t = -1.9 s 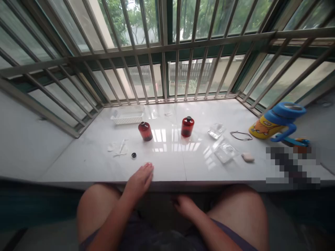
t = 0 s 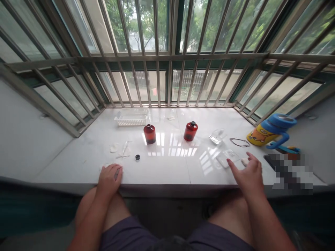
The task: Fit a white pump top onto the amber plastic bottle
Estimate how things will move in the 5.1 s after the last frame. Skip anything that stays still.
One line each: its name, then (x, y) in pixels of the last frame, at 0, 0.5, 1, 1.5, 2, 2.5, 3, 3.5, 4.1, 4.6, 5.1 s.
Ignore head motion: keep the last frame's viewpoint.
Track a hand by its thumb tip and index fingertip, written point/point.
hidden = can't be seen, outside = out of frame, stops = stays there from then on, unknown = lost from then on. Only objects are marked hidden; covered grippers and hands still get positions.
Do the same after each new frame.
clear square bottle: (227, 158) (190, 159) (176, 160) (175, 160) (173, 161) stops
white pump top: (126, 148) (126, 148) (126, 148) (126, 146) (126, 144) (175, 155) (178, 153) (175, 156) (174, 156) (173, 154) (176, 154)
left hand: (121, 170)/(122, 168) (121, 169)/(122, 169) (120, 168)/(121, 167) (125, 137)/(124, 137) (131, 142)/(129, 141) (173, 163)/(173, 149) (178, 168)/(177, 152) (177, 168)/(176, 152) (177, 168)/(176, 152) (177, 167)/(176, 152) (179, 169)/(174, 149)
right hand: (229, 159)/(248, 152) (185, 163)/(193, 149) (175, 168)/(183, 151) (174, 167)/(182, 151) (179, 164)/(186, 152) (177, 159)/(178, 154) (181, 157)/(182, 154) (179, 166)/(183, 150) (182, 170)/(187, 154) (175, 159)/(183, 148) (175, 158)/(184, 152)

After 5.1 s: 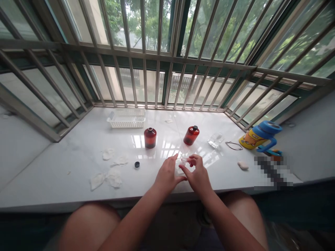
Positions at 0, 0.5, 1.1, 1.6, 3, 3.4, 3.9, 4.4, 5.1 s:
amber plastic bottle: (150, 138) (150, 138) (150, 138) (150, 137) (167, 161) (167, 161) (168, 161) (169, 162) (206, 154)
black screw cap: (137, 165) (138, 164) (159, 169) (183, 175) (167, 154) (167, 155) (168, 154) (169, 155) (215, 146)
clear square bottle: (180, 169) (222, 160) stops
white pump top: (185, 161) (229, 153) (226, 152) stops
left hand: (185, 176)/(179, 155) (140, 165)/(139, 161) (176, 170)/(174, 161) (156, 141)/(144, 129) (172, 166)/(169, 149) (172, 167)/(169, 149) (172, 167)/(169, 149) (171, 163)/(166, 148) (171, 164)/(170, 151)
right hand: (181, 165)/(190, 158) (225, 153)/(236, 147) (176, 175)/(171, 168) (186, 180)/(181, 172) (170, 159)/(171, 153) (171, 162)/(178, 151) (169, 164)/(175, 149) (169, 159)/(174, 153) (210, 143)/(214, 137)

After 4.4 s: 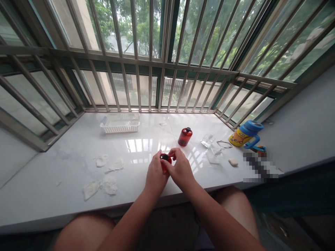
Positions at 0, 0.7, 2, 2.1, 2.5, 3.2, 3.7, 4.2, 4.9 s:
amber plastic bottle: (165, 164) (200, 154) (201, 154) (201, 154) (201, 154) (198, 154) (188, 137) stops
amber plastic bottle: (185, 137) (185, 137) (152, 153) (153, 153) (152, 155) (141, 154) (142, 154) (144, 154) (148, 156)
black screw cap: (164, 157) (207, 146) (192, 130) stops
black screw cap: (188, 130) (188, 130) (152, 144) (153, 145) (153, 148) (141, 147) (141, 146) (143, 147) (147, 148)
clear square bottle: (214, 156) (214, 156) (214, 156) (214, 156) (214, 156) (214, 156) (214, 156) (209, 151) (200, 141)
clear square bottle: (206, 142) (206, 142) (206, 142) (203, 140) (184, 142) (171, 153) stops
white pump top: (211, 137) hidden hidden (207, 135) (186, 136) (173, 147) stops
left hand: (168, 165)/(161, 150) (168, 166)/(166, 153) (157, 157)/(150, 142) (156, 156)/(151, 143) (156, 157)/(151, 147) (146, 154)/(142, 145) (146, 153)/(142, 144) (147, 154)/(145, 144) (148, 151)/(149, 147)
right hand: (165, 161)/(169, 155) (203, 143)/(206, 137) (201, 129)/(205, 131) (200, 129)/(203, 130) (188, 137)/(186, 136) (207, 156)/(195, 146) (195, 135)/(196, 122) (211, 154)/(205, 143) (174, 145)/(174, 140)

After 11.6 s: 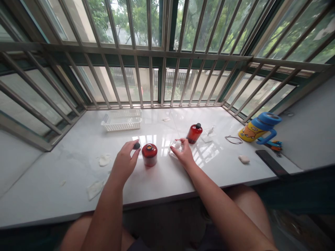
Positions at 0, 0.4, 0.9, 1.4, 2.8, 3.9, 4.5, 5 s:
black screw cap: (137, 146) (129, 148) (120, 145) (125, 147) (131, 151) (133, 153) stops
left hand: (138, 148)/(139, 140) (130, 151)/(132, 145) (125, 146)/(125, 143) (130, 149)/(127, 144) (132, 154)/(133, 148) (126, 144)/(125, 143) (131, 149)/(131, 147) (163, 162)/(165, 164)

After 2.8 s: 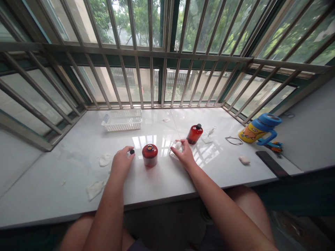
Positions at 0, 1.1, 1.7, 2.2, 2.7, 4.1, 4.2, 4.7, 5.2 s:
clear square bottle: (176, 150) (176, 150) (176, 150) (177, 150) (178, 155) (177, 164) stops
white pump top: (178, 144) (178, 144) (178, 145) (179, 145) (180, 150) (180, 160) stops
left hand: (133, 154)/(134, 149) (126, 144)/(125, 143) (132, 149)/(132, 148) (163, 163)/(166, 165) (175, 166)/(177, 165) (181, 169)/(177, 155) (181, 168)/(179, 156) (181, 162)/(181, 156) (179, 164)/(181, 156)
right hand: (172, 148)/(178, 142) (172, 148)/(176, 144) (172, 148)/(178, 142) (172, 149)/(178, 143) (173, 154)/(177, 149) (172, 166)/(181, 160) stops

